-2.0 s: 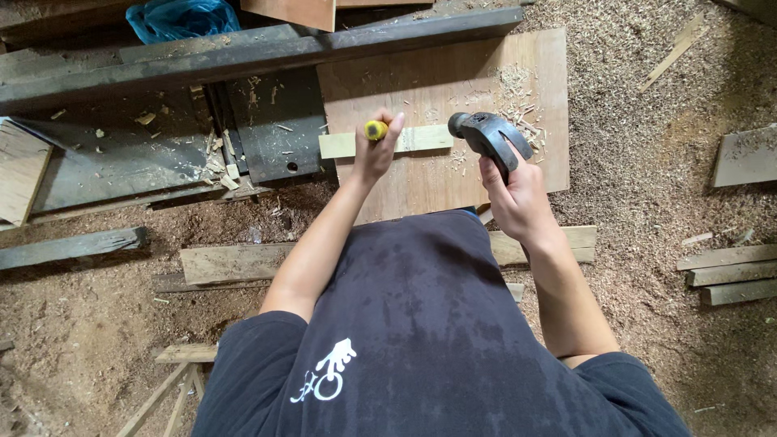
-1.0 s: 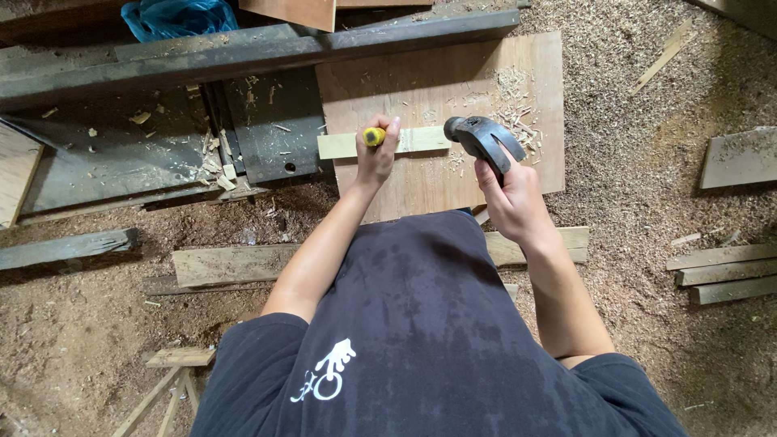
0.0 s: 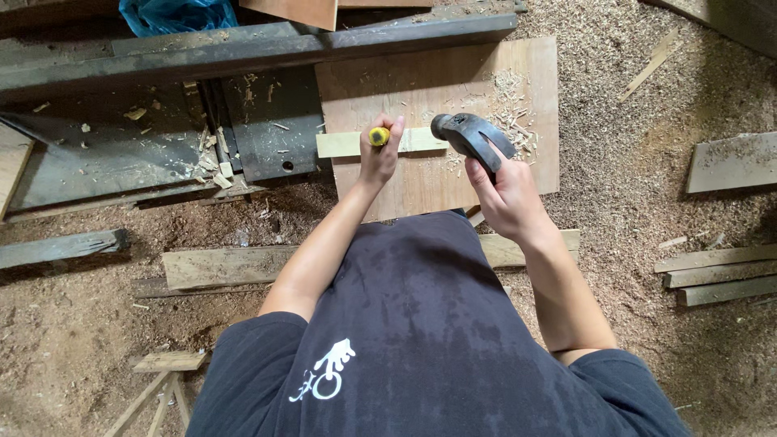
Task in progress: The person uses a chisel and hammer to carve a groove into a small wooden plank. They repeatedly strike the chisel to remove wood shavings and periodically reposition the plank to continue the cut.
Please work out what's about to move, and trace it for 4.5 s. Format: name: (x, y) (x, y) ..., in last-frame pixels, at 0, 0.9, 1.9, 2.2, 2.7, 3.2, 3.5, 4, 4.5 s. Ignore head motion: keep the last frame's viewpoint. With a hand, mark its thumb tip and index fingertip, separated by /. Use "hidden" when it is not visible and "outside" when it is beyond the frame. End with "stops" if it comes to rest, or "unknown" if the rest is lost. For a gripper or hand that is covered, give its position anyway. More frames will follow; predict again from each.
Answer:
yellow-handled chisel: (379, 136) (399, 132) (375, 131) (385, 132) (400, 127) (373, 126) (381, 129) (393, 127) (394, 132)
claw hammer: (476, 143) (446, 151) (517, 152) (506, 148) (437, 138) (481, 129) (512, 132) (514, 130) (504, 135)
left hand: (400, 122)/(396, 140) (420, 133)/(420, 136) (398, 115)/(394, 137) (410, 117)/(404, 140) (422, 125)/(424, 125) (396, 116)/(395, 135) (406, 117)/(397, 139) (416, 114)/(406, 137) (416, 119)/(407, 139)
right hand: (468, 160)/(470, 160) (443, 170)/(436, 151) (504, 166)/(498, 178) (492, 162)/(490, 170) (438, 158)/(442, 149) (472, 148)/(466, 135) (494, 146)/(490, 125) (496, 147)/(494, 138) (492, 155)/(486, 135)

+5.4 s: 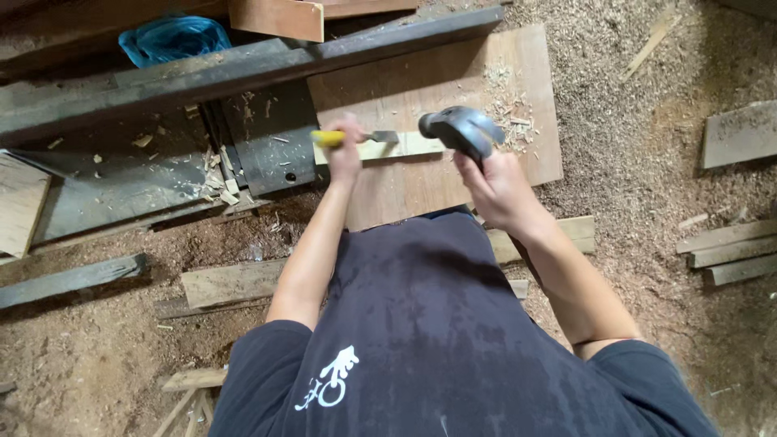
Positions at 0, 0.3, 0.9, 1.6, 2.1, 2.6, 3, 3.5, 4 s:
yellow-handled chisel: (344, 138) (331, 137) (365, 146) (401, 146) (329, 151) (349, 143) (354, 143) stops
claw hammer: (466, 136) (493, 135) (486, 139) (433, 160) (447, 171) (438, 144) (423, 135) (414, 133) (413, 135)
left hand: (352, 118)/(353, 123) (326, 113)/(332, 129) (388, 132)/(385, 152) (416, 143)/(419, 137) (331, 130)/(335, 150) (360, 121)/(363, 140) (368, 122)/(373, 140) (372, 126)/(377, 144) (375, 120)/(381, 144)
right hand: (459, 154)/(457, 162) (483, 151)/(483, 168) (476, 154)/(473, 156) (437, 178)/(441, 168) (445, 182)/(445, 184) (436, 157)/(438, 163) (424, 149)/(426, 151) (412, 146)/(416, 148) (411, 147)/(419, 153)

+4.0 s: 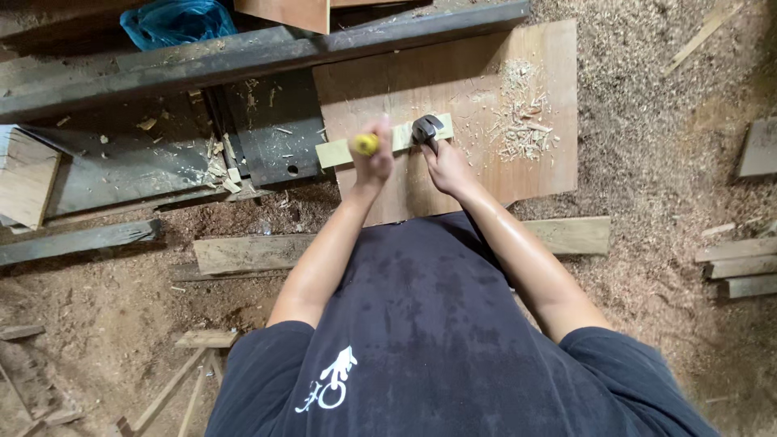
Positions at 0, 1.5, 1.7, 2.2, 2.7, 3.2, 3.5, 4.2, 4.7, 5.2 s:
yellow-handled chisel: (367, 143) (382, 113) (375, 128) (399, 120) (372, 116) (372, 139) (366, 143) (375, 136) stops
small pale wooden plank: (392, 140) (368, 139) (398, 131) (370, 141) (396, 132) stops
left hand: (385, 119)/(389, 145) (395, 103)/(396, 125) (395, 107)/(393, 133) (425, 109)/(413, 126) (394, 104)/(391, 127) (391, 117)/(394, 134) (385, 120)/(390, 131) (393, 120)/(395, 132) stops
right hand: (424, 145)/(433, 149) (423, 141)/(431, 141) (424, 141)/(429, 140) (425, 141)/(428, 135) (425, 141)/(429, 137) (427, 139)/(432, 135) (429, 139)/(434, 130) (428, 142)/(435, 139) stops

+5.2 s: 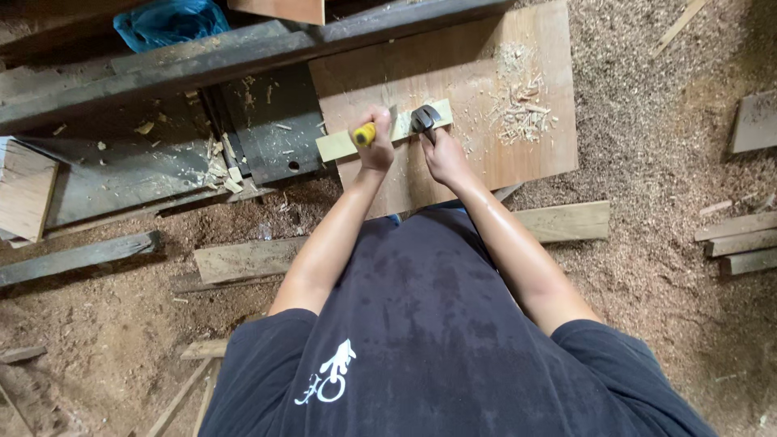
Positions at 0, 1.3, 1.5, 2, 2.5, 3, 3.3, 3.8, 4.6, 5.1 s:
yellow-handled chisel: (367, 134) (339, 151) (329, 157) (330, 160) (344, 161) (400, 175) (411, 165) (389, 181) (387, 180) (389, 161)
claw hammer: (425, 120) (418, 102) (422, 102) (420, 94) (452, 118) (461, 159) (461, 146) (437, 115) (438, 92) (458, 140)
small pale wooden plank: (393, 127) (370, 131) (370, 132) (364, 122) (372, 124) (372, 124) (372, 124) (366, 128) (363, 108) (370, 105)
left hand: (383, 113)/(387, 125) (356, 132)/(356, 153) (345, 136)/(347, 157) (346, 136)/(348, 155) (362, 144)/(358, 162) (414, 173)/(403, 166) (415, 168)/(412, 155) (399, 174)/(396, 170) (404, 174)/(398, 170) (407, 156)/(403, 146)
right hand: (423, 135)/(428, 130) (427, 128)/(423, 101) (428, 131)/(435, 110) (424, 119)/(431, 101) (434, 131)/(441, 118) (452, 171)/(458, 169) (449, 160)/(458, 162) (433, 134)/(441, 115) (434, 101)/(438, 94) (447, 153)/(454, 151)

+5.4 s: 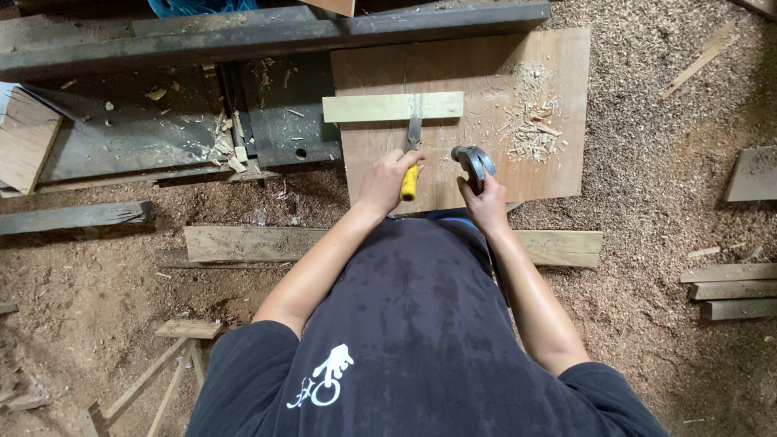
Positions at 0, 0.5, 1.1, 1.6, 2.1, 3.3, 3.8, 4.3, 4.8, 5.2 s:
yellow-handled chisel: (412, 163) (402, 152) (380, 165) (391, 139) (390, 133) (383, 119) (387, 123) (388, 124) (387, 111) (388, 119)
claw hammer: (475, 168) (475, 169) (411, 98) (443, 126) (445, 175) (427, 195) (429, 203) (423, 212) (423, 196) (428, 198)
small pale wooden plank: (393, 107) (385, 99) (377, 79) (361, 61) stops
left hand: (421, 168)/(420, 159) (406, 163)/(409, 153) (394, 175)/(387, 157) (403, 157)/(399, 145) (402, 151)/(398, 138) (396, 121)/(388, 115) (400, 126)/(394, 118) (400, 124)/(395, 115) (402, 117)/(395, 108) (405, 129)/(397, 122)
right hand: (462, 179)/(466, 176) (459, 181)/(466, 176) (406, 105)/(414, 107) (436, 140)/(435, 130) (438, 185)/(445, 174) (426, 187)/(424, 182) (426, 195)/(429, 193) (425, 195)/(420, 187) (423, 196)/(426, 186) (431, 202)/(433, 195)

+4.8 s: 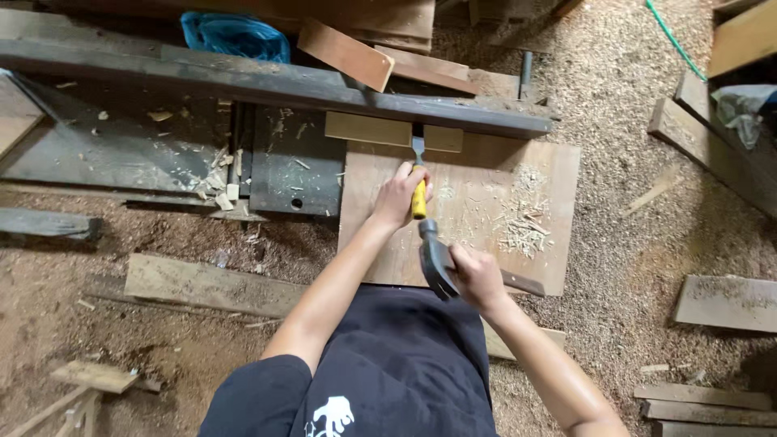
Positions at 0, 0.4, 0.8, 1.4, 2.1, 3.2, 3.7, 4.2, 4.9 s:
yellow-handled chisel: (419, 176) (419, 183) (418, 179) (421, 192) (417, 174) (420, 168) (417, 194) stops
claw hammer: (446, 260) (451, 263) (443, 268) (451, 267) (440, 246) (439, 243) (454, 265) (444, 273) (449, 274)
left hand: (432, 184)/(427, 176) (434, 195)/(427, 188) (430, 189)/(425, 180) (435, 205)/(426, 200) (429, 186)/(425, 182) (434, 182)/(429, 178) (434, 205)/(426, 199) (430, 192)/(426, 188) (438, 203)/(429, 201)
right hand: (445, 260)/(451, 250) (453, 267)/(458, 260) (447, 261)/(451, 253) (449, 270)/(457, 264) (444, 260)/(453, 256) (440, 261)/(448, 257) (451, 263)/(461, 268) (435, 261)/(447, 262) (443, 279)/(458, 279)

